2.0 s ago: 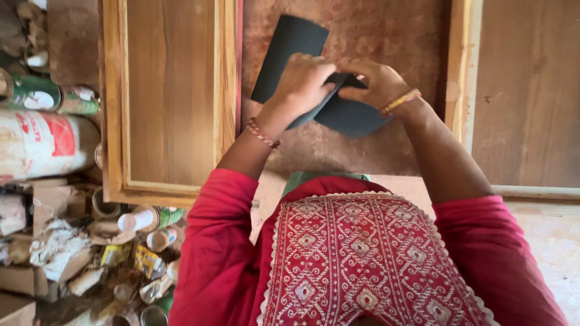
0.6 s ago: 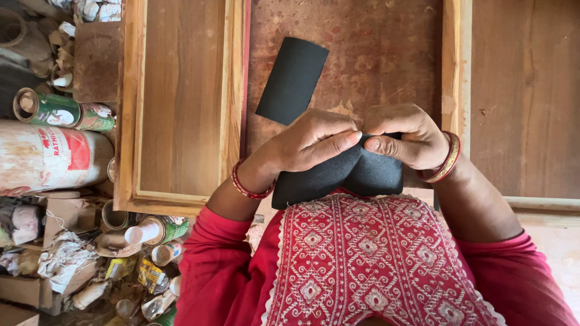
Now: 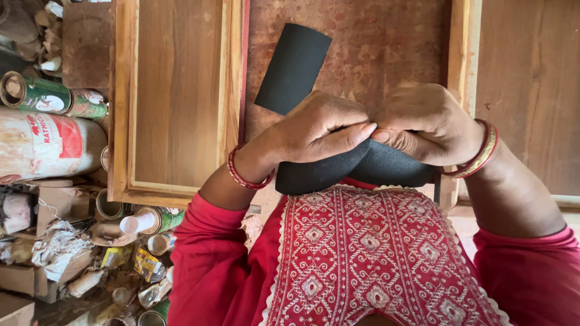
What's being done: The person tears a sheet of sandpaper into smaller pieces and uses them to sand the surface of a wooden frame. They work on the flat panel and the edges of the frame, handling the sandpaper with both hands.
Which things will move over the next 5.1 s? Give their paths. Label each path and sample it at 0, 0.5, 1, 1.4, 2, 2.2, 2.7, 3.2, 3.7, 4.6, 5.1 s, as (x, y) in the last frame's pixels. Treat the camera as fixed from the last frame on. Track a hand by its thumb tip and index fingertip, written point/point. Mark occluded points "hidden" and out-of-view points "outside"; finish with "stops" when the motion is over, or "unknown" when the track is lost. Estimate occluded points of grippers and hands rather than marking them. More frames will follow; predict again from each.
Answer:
black sandpaper piece with grey back: (337, 168) (336, 135) (343, 128) (347, 132) (345, 130) (344, 132) (347, 120) (347, 125) (335, 160) (329, 159) (324, 158)
left hand: (370, 130)/(354, 135) (346, 93)/(331, 106) (344, 116)/(343, 97) (354, 125)/(347, 96) (356, 125)/(348, 96) (355, 124)/(348, 95) (355, 116)/(346, 87) (337, 127)/(344, 120) (363, 137)/(352, 131) (349, 115)/(334, 116) (302, 133)/(324, 114)
right hand: (379, 139)/(383, 137) (396, 108)/(391, 97) (382, 113)/(386, 112) (390, 117)/(395, 118) (393, 122)/(399, 123) (392, 122)/(398, 124) (389, 119)/(390, 114) (395, 96)/(418, 68) (375, 147)/(369, 133) (394, 135)/(393, 120) (409, 134)/(400, 112)

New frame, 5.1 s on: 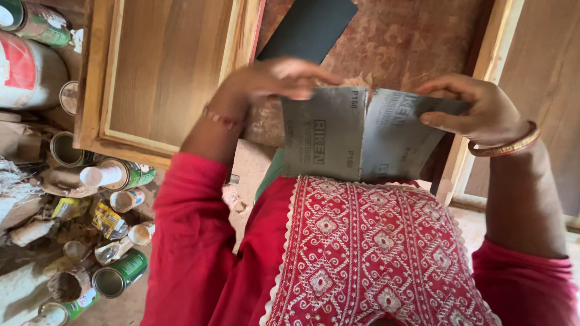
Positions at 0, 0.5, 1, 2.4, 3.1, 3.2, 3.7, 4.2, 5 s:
black sandpaper piece with grey back: (331, 134) (322, 130) (292, 57) (387, 91) (407, 176) (406, 190) (393, 256) (454, 303) outside
black sandpaper piece with grey back: (406, 134) (398, 133) (515, 61) (544, 84) (544, 84) (544, 84) (544, 84) (544, 84) hidden
left hand: (315, 100)/(339, 83) (303, 97)/(307, 102) (261, 33)/(265, 36) (369, 104)/(366, 77) (382, 173)/(394, 147) (384, 185)/(398, 168) (370, 259)/(378, 260) (417, 298)/(452, 284) outside
right hand: (427, 121)/(421, 96) (421, 116)/(423, 112) (553, 66)/(567, 46) (408, 105)/(438, 73) (430, 176)/(446, 164) (433, 190)/(443, 178) (420, 286)/(428, 242) (475, 315)/(494, 292) outside

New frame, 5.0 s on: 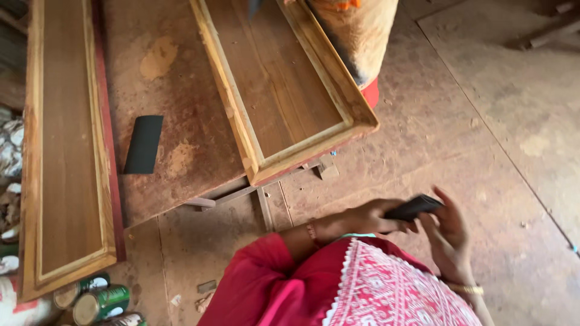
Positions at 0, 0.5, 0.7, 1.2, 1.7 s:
black sandpaper piece with grey back: (413, 207) (535, 163) (573, 141) outside (521, 51)
left hand: (407, 226)/(419, 215) (524, 175)/(534, 171) (561, 158)/(564, 151) outside/(575, 82) (530, 80)/(513, 77)
right hand: (424, 216)/(436, 188) (529, 175)/(561, 150) (559, 152)/outside (574, 73)/outside (517, 49)/(525, 12)

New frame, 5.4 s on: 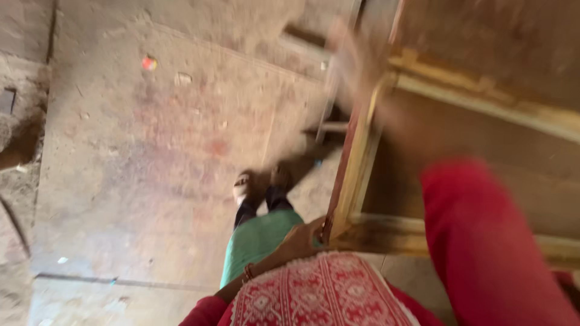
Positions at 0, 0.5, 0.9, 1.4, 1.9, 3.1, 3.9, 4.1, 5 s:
black sandpaper piece with grey back: hidden hidden hidden (362, 10) hidden (355, 149) (383, 208) (396, 224) (403, 249)
left hand: (333, 253)/(331, 218) (333, 252)/(329, 216) (336, 251)/(330, 215) (336, 253)/(331, 218) (337, 249)/(331, 214) (346, 147)/(348, 135) (380, 204)/(377, 196) (387, 216)/(380, 212) (377, 232)/(368, 231)
right hand: (342, 47)/(356, 35) (338, 60)/(350, 48) unknown

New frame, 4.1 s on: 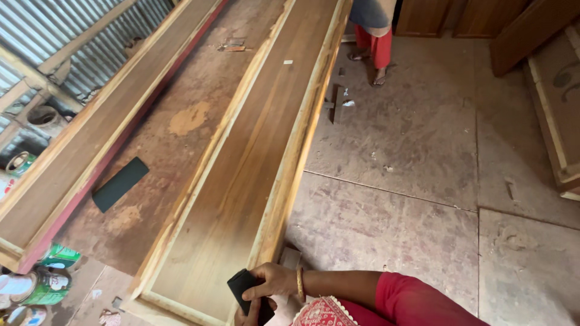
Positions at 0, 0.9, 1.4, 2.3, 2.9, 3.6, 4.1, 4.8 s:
black sandpaper piece with grey back: (249, 294) (283, 278) (288, 285) (299, 278) (285, 303) outside hidden hidden
left hand: (257, 290)/(266, 286) (289, 286)/(295, 289) (295, 290)/(302, 294) (309, 289)/(318, 290) (299, 325)/(302, 319) outside outside outside
right hand: (246, 298)/(248, 296) (273, 278)/(271, 283) (274, 276)/(270, 282) (297, 286)/(290, 286) (279, 296)/(269, 284) outside outside outside

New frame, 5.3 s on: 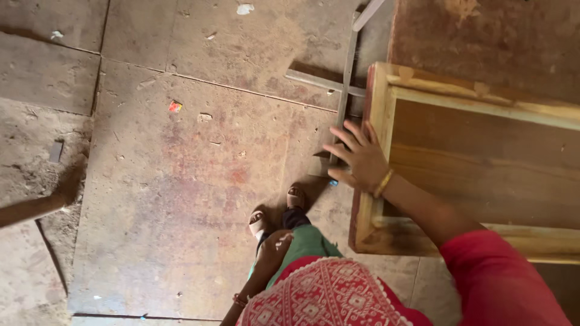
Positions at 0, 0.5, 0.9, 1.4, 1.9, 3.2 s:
left hand: (290, 239)/(290, 234) (267, 236)/(269, 233) (260, 198)/(262, 197) (249, 167)/(252, 167) (242, 138)/(244, 140) (418, 102)/(443, 93)
right hand: (330, 144)/(329, 117) (328, 133)/(333, 92) (340, 66)/(352, 31) (341, 57)/(355, 24) (344, 52)/(370, 26) (389, 200)/(416, 209)

